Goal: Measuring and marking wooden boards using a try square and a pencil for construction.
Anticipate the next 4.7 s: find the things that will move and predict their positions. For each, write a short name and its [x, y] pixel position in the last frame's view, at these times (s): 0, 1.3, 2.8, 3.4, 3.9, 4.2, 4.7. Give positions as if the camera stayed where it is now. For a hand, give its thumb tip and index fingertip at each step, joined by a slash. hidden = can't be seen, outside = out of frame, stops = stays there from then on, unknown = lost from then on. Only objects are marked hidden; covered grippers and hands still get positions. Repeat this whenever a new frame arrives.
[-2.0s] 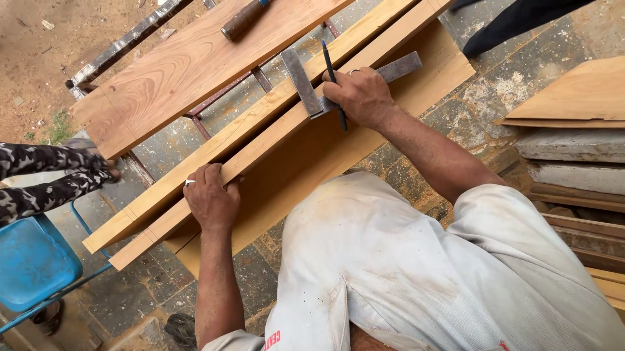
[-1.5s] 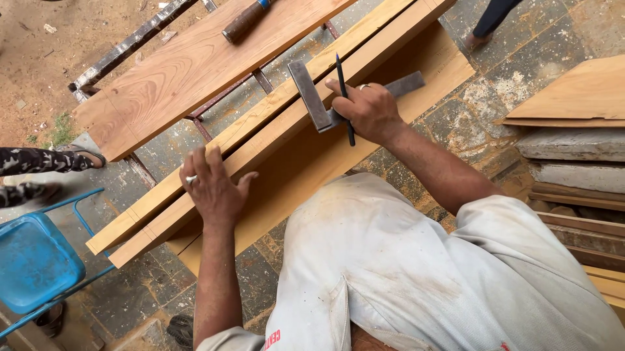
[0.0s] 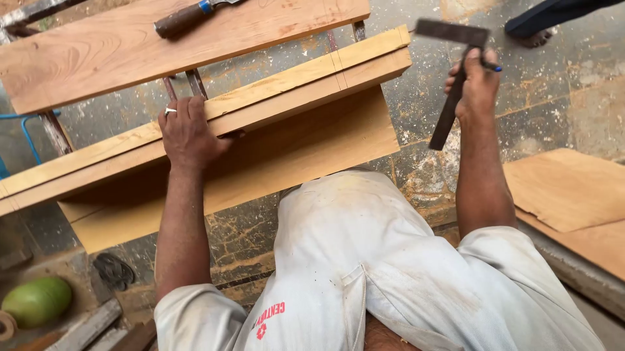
metal try square: [459, 83] [471, 79] [347, 99] [344, 101] [341, 101] [334, 99] [235, 145]
black pen with blue end: [485, 64] [503, 60] [465, 55] [459, 50] [463, 53] [468, 57] [360, 121]
left hand: [239, 130]/[198, 100] [235, 132]/[200, 98] [346, 160]/[335, 142] [344, 161]/[332, 144] [342, 160]/[330, 143] [336, 160]/[323, 143] [274, 180]/[254, 177]
right hand: [480, 47]/[475, 55] [486, 42]/[481, 50] [434, 52]/[427, 46] [424, 55]/[419, 51] [428, 58]/[423, 56] [432, 63]/[428, 62] [339, 121]/[342, 103]

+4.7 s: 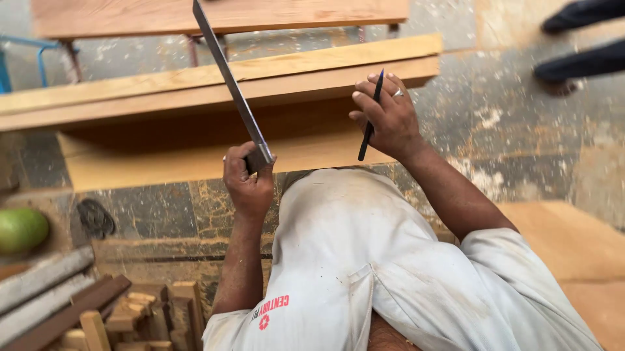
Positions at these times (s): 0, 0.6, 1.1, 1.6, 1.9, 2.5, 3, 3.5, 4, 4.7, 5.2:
metal try square: [244, 109] [168, 119] [162, 110] [175, 144] [200, 146] [198, 137] [195, 153] [321, 168] [397, 123] [434, 120] [438, 119]
black pen with blue end: [372, 115] [337, 108] [320, 112] [325, 158] [334, 163] [332, 140] [330, 142] [376, 196] [434, 162] [479, 127] [473, 133]
pinkish wooden board with cracked end: [220, 95] [254, 81] [247, 101] [268, 154] [262, 165] [263, 157] [260, 153] [286, 155] stops
left hand: [274, 154]/[256, 145] [174, 153]/[164, 154] [130, 136]/[133, 138] [142, 177]/[139, 169] [163, 183]/[166, 172] [165, 167]/[167, 163] [184, 181]/[170, 184] [291, 172]/[291, 155] [377, 112]/[373, 94] [409, 114]/[400, 103] [413, 112]/[409, 91]
right hand: [351, 111]/[359, 93] [325, 113]/[325, 88] [322, 109]/[310, 98] [315, 163]/[320, 148] [323, 179]/[331, 158] [322, 158]/[329, 135] [323, 136]/[328, 128] [351, 190]/[378, 173] [417, 157]/[431, 147] [462, 114]/[463, 108] [456, 119]/[455, 113]

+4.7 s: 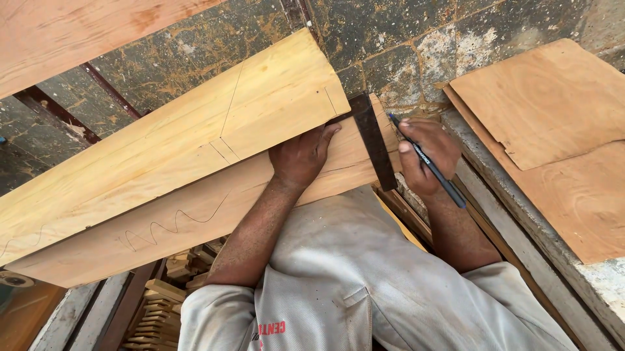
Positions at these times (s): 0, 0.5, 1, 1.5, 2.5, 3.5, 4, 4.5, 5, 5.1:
metal try square: [372, 132] [375, 135] [377, 135] [375, 137] [344, 159] [438, 105] [434, 69] [301, 173] [319, 167] [327, 162]
black pen with blue end: [427, 161] [421, 162] [431, 199] [420, 97] [390, 183] [436, 24] [420, 112] [324, 199] [401, 163] [404, 175]
pinkish wooden board with cracked end: [220, 203] [220, 203] [220, 203] [220, 203] [220, 203] [193, 183] [225, 170] [222, 201] stops
left hand: [338, 128]/[321, 115] [342, 128]/[327, 102] [343, 124]/[327, 100] [343, 126]/[325, 103] [306, 153]/[290, 135] [28, 252]/[22, 254] [63, 243]/[48, 243] [260, 175]/[246, 152] [293, 158]/[279, 145] [299, 151]/[287, 138]
right hand: [403, 138]/[404, 126] [398, 140]/[395, 133] [408, 182]/[408, 177] [386, 99]/[388, 95] [361, 177]/[383, 151] [422, 29]/[437, 20] [436, 102]/[451, 85] [297, 194]/[322, 181] [378, 158]/[389, 124] [394, 175]/[404, 133]

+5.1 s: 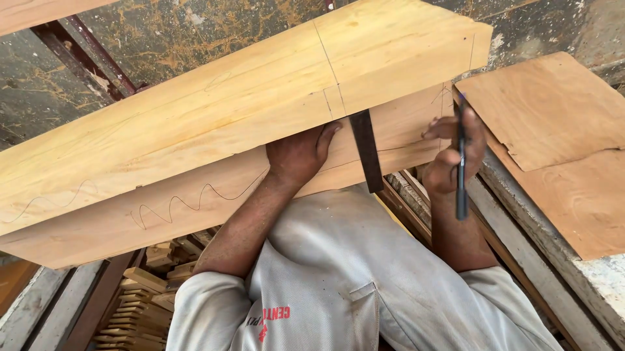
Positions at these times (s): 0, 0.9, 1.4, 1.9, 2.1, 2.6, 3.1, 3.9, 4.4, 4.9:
metal try square: [365, 142] [370, 143] [370, 140] [370, 137] [370, 135] [366, 139] [173, 233] [72, 194] [64, 231] [59, 231]
black pen with blue end: [461, 156] [410, 156] [411, 156] [413, 168] [420, 216] [421, 146] [211, 235] [116, 210] [97, 221] [105, 215]
left hand: [337, 128]/[324, 114] [341, 125]/[329, 111] [344, 124]/[328, 107] [343, 122]/[330, 99] [344, 121]/[330, 97] [342, 126]/[326, 101] [122, 246]/[108, 226] [75, 202]/[65, 188] [70, 199]/[50, 190] [58, 202]/[45, 195]
right hand: [451, 156]/[464, 112] [387, 134]/[388, 125] [388, 133]/[388, 127] [391, 147]/[391, 142] [401, 192]/[397, 189] [393, 121]/[395, 108] [208, 232]/[188, 229] [109, 211]/[106, 198] [96, 220]/[85, 208] [104, 214]/[98, 202]

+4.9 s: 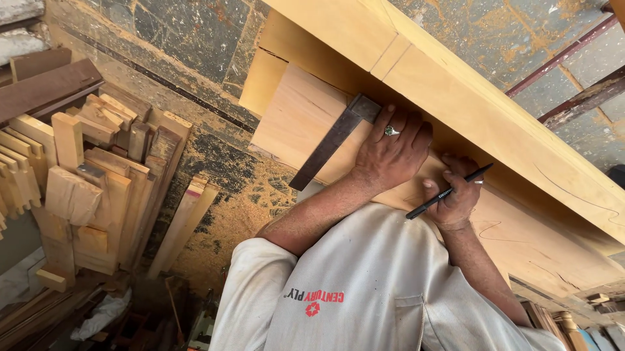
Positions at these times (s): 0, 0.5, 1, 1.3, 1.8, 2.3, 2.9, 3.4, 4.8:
metal try square: [336, 135] [337, 136] [344, 125] [363, 113] [348, 125] [332, 153] [319, 242] [289, 230] [306, 139]
black pen with blue end: [449, 191] [450, 190] [435, 229] [293, 187] [290, 191] [311, 197] outside outside hidden
pinkish wooden board with cracked end: [454, 200] [454, 200] [454, 200] [454, 200] [454, 200] [454, 200] [454, 200] [459, 181] [470, 195]
thick yellow wooden board: [469, 107] [469, 107] [469, 107] [469, 107] [469, 107] [469, 107] [562, 116] [612, 60] [624, 89]
left hand: [425, 141]/[423, 124] [425, 141]/[423, 125] [429, 138]/[426, 122] [433, 132]/[430, 116] [355, 109]/[356, 108] [367, 135]/[373, 152] [441, 187]/[406, 176] [319, 146]/[303, 149] [307, 41]/[276, 45]
right hand: [423, 177]/[447, 171] [424, 178]/[448, 170] [408, 206]/[406, 184] [279, 202]/[283, 193] [280, 204]/[282, 195] [316, 180]/[310, 172] [589, 214]/outside outside unknown

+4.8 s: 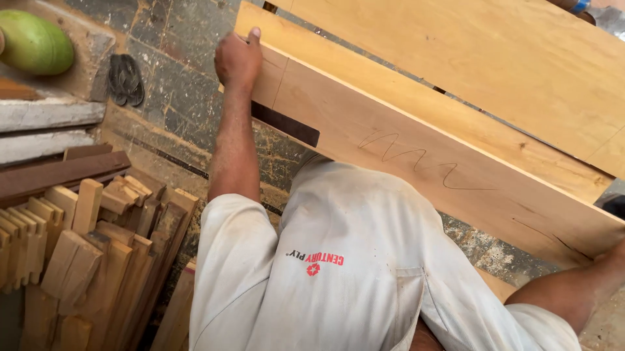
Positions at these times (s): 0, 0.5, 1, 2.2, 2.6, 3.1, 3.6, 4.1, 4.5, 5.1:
metal try square: [269, 116] [236, 90] [262, 101] [281, 81] [277, 80] [282, 80] [281, 84] [281, 81] [277, 79] [284, 88]
black pen with blue end: hidden hidden [620, 178] [325, 138] [324, 131] [314, 88] [269, 77] [261, 82] [275, 69] [348, 93]
pinkish wooden board with cracked end: [420, 161] [438, 118] [418, 121] [387, 113] stops
left hand: [256, 32]/[240, 45] [219, 32]/[218, 30] [219, 45]/[201, 48] [302, 132]/[301, 126] [298, 132]/[299, 128] [301, 133]/[303, 128] [301, 131]/[303, 127] [298, 135]/[300, 131] [294, 134]/[296, 129] [261, 138]/[261, 114]

